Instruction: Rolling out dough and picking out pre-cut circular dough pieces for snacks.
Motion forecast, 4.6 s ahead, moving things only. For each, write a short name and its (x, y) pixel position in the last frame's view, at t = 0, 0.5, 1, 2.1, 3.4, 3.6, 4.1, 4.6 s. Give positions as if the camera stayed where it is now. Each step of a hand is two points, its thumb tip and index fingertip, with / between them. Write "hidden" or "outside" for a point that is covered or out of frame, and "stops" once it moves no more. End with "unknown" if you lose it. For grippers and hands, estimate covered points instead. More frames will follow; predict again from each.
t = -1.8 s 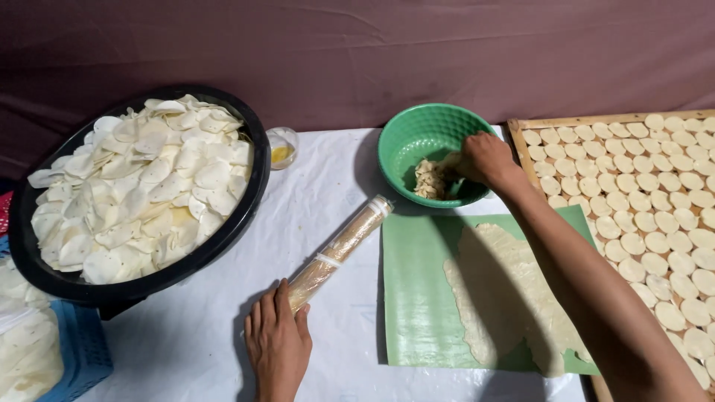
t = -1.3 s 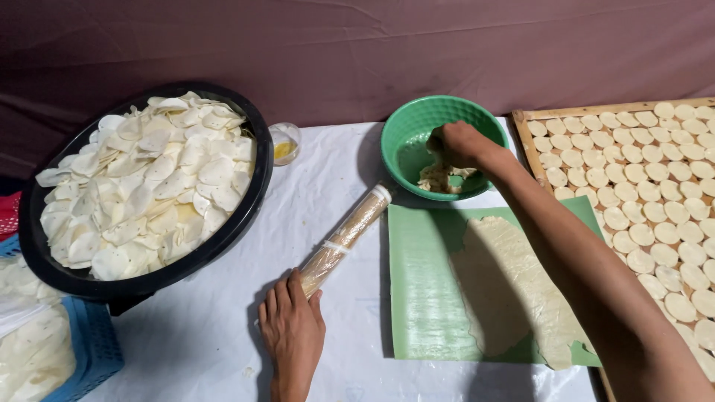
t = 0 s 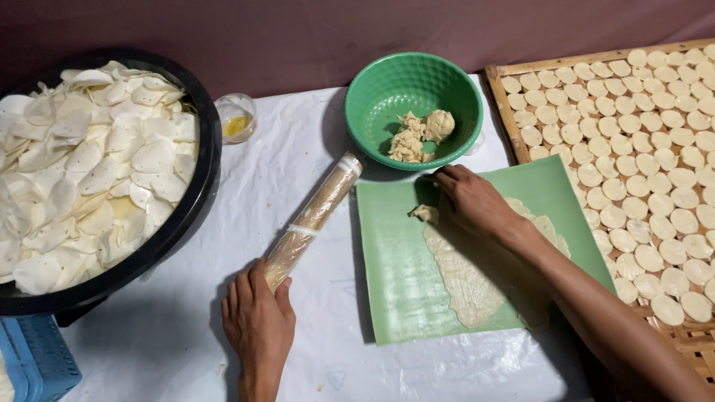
plastic-wrapped rolling pin: (303, 230) (314, 218) (413, 223) (425, 247) (389, 244) (383, 263) (382, 282) (379, 286)
green rolling mat: (483, 250) (473, 282) stops
flattened dough sheet: (500, 262) (497, 284) (490, 280) stops
left hand: (284, 286)/(260, 264) (293, 275)/(268, 246) (368, 237)/(375, 206) (384, 261)/(376, 229) (362, 224)/(352, 187) (359, 261)/(351, 223) (357, 304)/(346, 258) (364, 302)/(347, 255)
right hand: (446, 194)/(434, 177) (420, 254)/(411, 237) (467, 219)/(475, 218) (512, 226)/(489, 202) (432, 242)/(458, 202) (435, 283)/(456, 236) (433, 327)/(454, 275) (430, 329)/(450, 277)

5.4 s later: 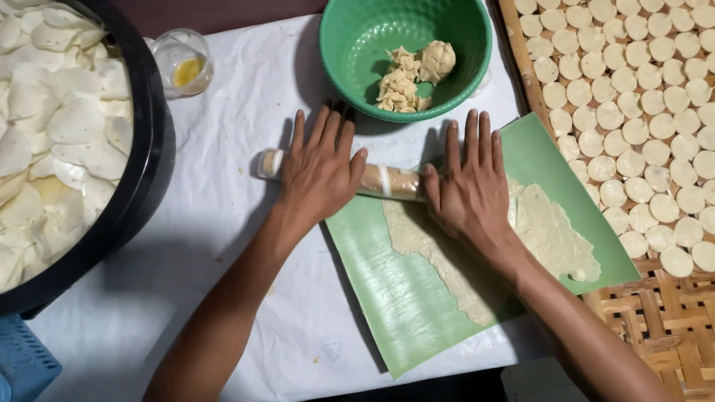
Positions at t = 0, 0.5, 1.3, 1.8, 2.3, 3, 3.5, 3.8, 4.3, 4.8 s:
plastic-wrapped rolling pin: (378, 180) (373, 180) (384, 198) (373, 232) (374, 225) (368, 191) (367, 180) (370, 178) (369, 183) (377, 202)
left hand: (363, 150)/(347, 122) (363, 153)/(339, 123) (364, 216)/(354, 173) (366, 220)/(349, 175) (370, 205)/(334, 155) (368, 151)/(330, 123) (369, 137)/(333, 120) (368, 134)/(334, 120) (370, 142)/(335, 117) (367, 176)/(348, 142)
right hand: (426, 167)/(455, 119) (419, 167)/(453, 123) (422, 162)/(444, 120) (398, 222)/(429, 165) (418, 198)/(432, 147) (408, 57)/(408, 50) (425, 71)/(442, 74) (446, 139)/(444, 131) (433, 227)/(437, 222) (442, 182)/(449, 161)

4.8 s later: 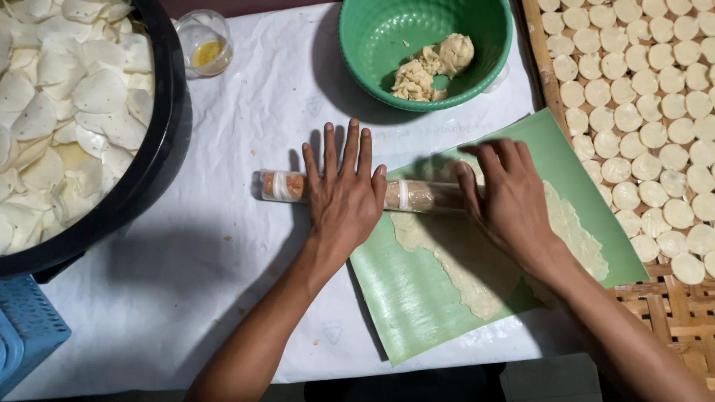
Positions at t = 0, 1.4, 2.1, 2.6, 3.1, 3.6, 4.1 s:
plastic-wrapped rolling pin: (389, 194) (376, 245) (369, 190) (375, 157) stops
green rolling mat: (489, 234) (489, 234) (506, 214) (505, 203) stops
flattened dough sheet: (503, 237) (503, 237) (519, 215) (518, 209) stops
dough ball: (455, 53) (455, 53) (455, 53) (445, 55) (437, 57) (435, 58) (453, 57)
left hand: (381, 167)/(364, 132) (368, 264)/(356, 226) (355, 209)/(349, 174) (372, 175)/(363, 144) (375, 174)/(366, 143) (420, 85)/(423, 38) (417, 65)/(401, 26)
right hand: (456, 177)/(464, 156) (444, 239)/(450, 193) (531, 106)/(549, 102) (438, 72)/(434, 65) (443, 56)/(446, 46) (432, 61)/(433, 53) (470, 76)/(472, 69)

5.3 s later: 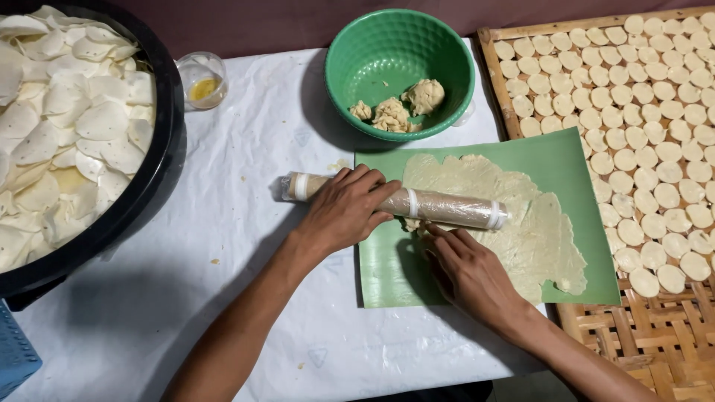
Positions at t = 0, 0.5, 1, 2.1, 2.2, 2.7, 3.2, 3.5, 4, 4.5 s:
plastic-wrapped rolling pin: (397, 201) (397, 204) (394, 208) (390, 281) (390, 268) (389, 296) (396, 256) (389, 277) (389, 215) (387, 214)
left hand: (387, 215)/(394, 188) (390, 184)/(378, 172) (391, 195)/(376, 163) (377, 295)/(359, 250) (378, 271)/(360, 225) (382, 331)/(360, 281) (393, 261)/(366, 211) (392, 306)/(361, 250) (394, 175)/(353, 147) (389, 183)/(354, 147)
right hand: (434, 258)/(435, 247) (439, 188)/(462, 150) (434, 195)/(459, 154) (427, 301)/(460, 251) (426, 273)/(458, 224) (425, 340)/(453, 286) (420, 280)/(453, 221) (422, 328)/(450, 263) (425, 112)/(438, 94) (371, 118)/(373, 109)

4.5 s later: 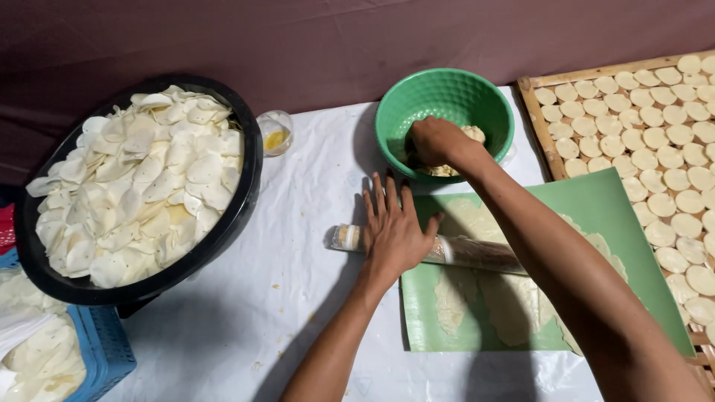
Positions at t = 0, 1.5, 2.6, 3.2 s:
plastic-wrapped rolling pin: (433, 249) (442, 231) (442, 247) (448, 261)
left hand: (435, 220)/(403, 187) (430, 168)/(425, 155) (439, 204)/(401, 178) (422, 241)/(410, 210)
right hand: (418, 160)/(420, 151) (439, 156)/(436, 150) (493, 291)/(486, 278) (493, 223)/(508, 203)

